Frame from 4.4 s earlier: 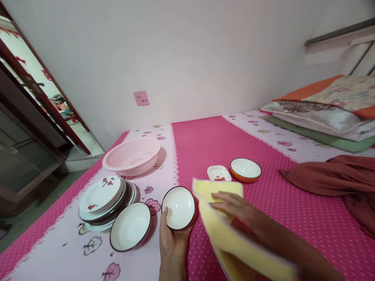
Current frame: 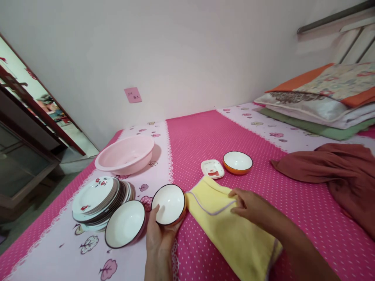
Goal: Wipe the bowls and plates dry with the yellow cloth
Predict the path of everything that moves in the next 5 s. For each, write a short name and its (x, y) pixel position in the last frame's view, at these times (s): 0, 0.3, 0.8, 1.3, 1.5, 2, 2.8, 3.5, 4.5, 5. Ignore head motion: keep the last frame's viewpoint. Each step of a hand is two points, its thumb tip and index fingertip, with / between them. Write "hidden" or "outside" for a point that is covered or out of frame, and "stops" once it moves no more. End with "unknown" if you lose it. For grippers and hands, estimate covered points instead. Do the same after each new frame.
orange bowl with white interior: (169, 205) (168, 204) (169, 205) (176, 205) (187, 206) (188, 206) (174, 205) (176, 203) (185, 206) (187, 207)
yellow cloth: hidden (229, 228) (229, 224) (236, 225) (239, 225) (236, 223) (226, 219) (229, 212) (203, 221) (203, 218)
left hand: (163, 203)/(163, 197) (163, 203)/(162, 198) (163, 203)/(162, 198) (170, 201)/(171, 196) (180, 201)/(180, 197) (182, 202)/(181, 198) (167, 202)/(166, 200) (166, 202)/(166, 196) (187, 199)/(187, 189) (189, 199)/(187, 191)

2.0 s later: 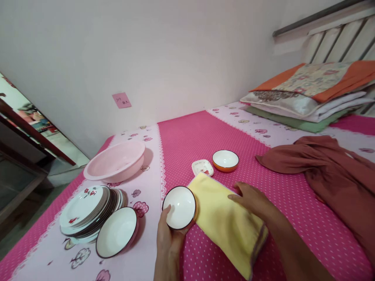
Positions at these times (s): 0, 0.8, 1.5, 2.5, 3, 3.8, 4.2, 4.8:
orange bowl with white interior: (179, 208) (166, 208) (168, 206) (175, 208) (178, 209) (171, 205) (170, 205) (173, 201)
yellow cloth: (226, 219) (217, 216) (218, 210) (192, 221) (193, 218) (187, 209) stops
left hand: (174, 204)/(173, 201) (158, 206)/(158, 204) (157, 206)/(158, 200) (176, 202)/(177, 191) (179, 201)/(178, 193) (175, 200)/(170, 192) (174, 201)/(176, 193) (176, 204)/(172, 192)
right hand: (230, 196)/(233, 193) (227, 191)/(225, 181) (209, 200)/(204, 202) (184, 213)/(179, 215) (181, 219)/(174, 215) (179, 230)/(172, 224) (178, 231)/(171, 226) (180, 229)/(171, 222)

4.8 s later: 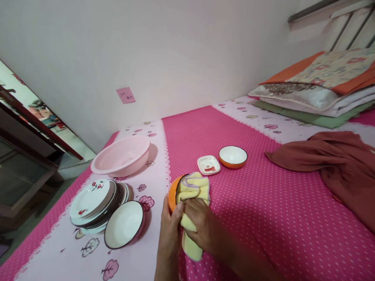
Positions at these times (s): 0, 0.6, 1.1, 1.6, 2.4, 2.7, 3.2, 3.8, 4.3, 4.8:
right hand: (186, 224)/(177, 217) (185, 223)/(179, 219) (185, 221)/(179, 215) (186, 219)/(184, 218) (188, 217)/(186, 217) (189, 230)/(179, 223) (187, 222)/(181, 218) (187, 222)/(183, 219) (183, 223)/(180, 220) (184, 234)/(176, 220)

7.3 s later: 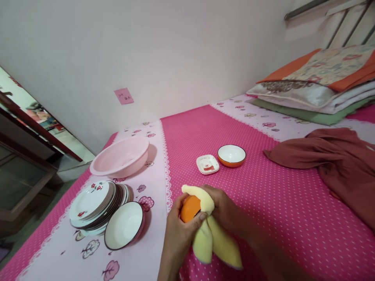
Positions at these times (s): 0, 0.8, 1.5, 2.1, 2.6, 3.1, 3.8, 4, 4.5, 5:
orange bowl with white interior: (192, 211) (188, 205) (187, 210) (184, 208) (184, 213) (182, 206) (177, 205) (177, 205) stops
yellow cloth: (209, 226) (204, 227) (205, 224) (203, 230) (206, 228) (204, 230) (202, 232) (200, 233) (204, 225) (206, 211)
left hand: (205, 210)/(191, 195) (188, 205)/(177, 189) (188, 217)/(177, 192) (181, 207)/(173, 190) (183, 210)/(175, 194) (175, 203)/(168, 190) (171, 201)/(172, 192) unknown
right hand: (201, 205)/(192, 201) (193, 198)/(186, 189) (195, 208)/(191, 199) (194, 206)/(187, 197) (194, 209)/(188, 197) (193, 201)/(187, 196) (189, 201)/(187, 192) (189, 201)/(186, 198) (195, 201)/(191, 185) (205, 189)/(203, 187)

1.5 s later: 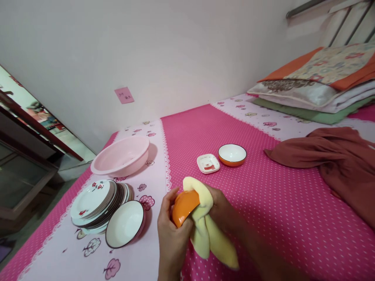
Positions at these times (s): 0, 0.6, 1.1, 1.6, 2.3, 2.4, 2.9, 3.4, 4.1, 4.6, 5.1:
orange bowl with white interior: (187, 209) (185, 207) (184, 212) (183, 205) (178, 204) (178, 204) (179, 204) (181, 203) (193, 200) (198, 200) (191, 198)
yellow cloth: (206, 222) (204, 228) (207, 227) (205, 228) (202, 231) (201, 231) (204, 224) (207, 210) (215, 243) (217, 247) (222, 219)
left hand: (188, 216)/(178, 191) (182, 206)/(173, 189) (184, 208)/(175, 193) (176, 202)/(169, 189) (172, 200)/(173, 191) unknown
right hand: (196, 207)/(191, 198) (195, 205)/(187, 196) (195, 208)/(189, 196) (194, 200)/(188, 195) (189, 200)/(187, 191) (189, 200)/(187, 197) (196, 200)/(192, 184) (206, 188)/(204, 186) (197, 197)/(192, 197) (192, 207)/(189, 211) (195, 204)/(183, 198)

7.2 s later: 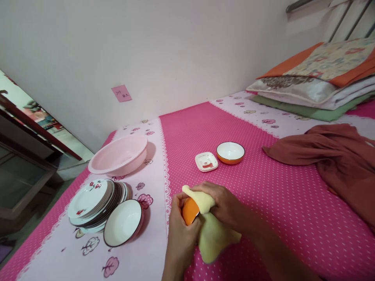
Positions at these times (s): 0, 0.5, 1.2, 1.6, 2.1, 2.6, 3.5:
orange bowl with white interior: (192, 212) (187, 208) (188, 204) (183, 209) (178, 202) (181, 210) (182, 206)
yellow cloth: (212, 224) (206, 225) (204, 219) (201, 224) (192, 225) (201, 226) (200, 222)
left hand: (200, 217)/(193, 196) (189, 207)/(177, 195) (189, 210)/(183, 193) (184, 210)/(178, 194) (171, 200)/(165, 192) (183, 208)/(177, 195) (180, 204)/(173, 191)
right hand: (204, 205)/(187, 193) (198, 201)/(189, 188) (197, 200)/(189, 187) (194, 205)/(184, 189) (187, 202)/(184, 194) (193, 206)/(185, 194) (193, 199)/(188, 188)

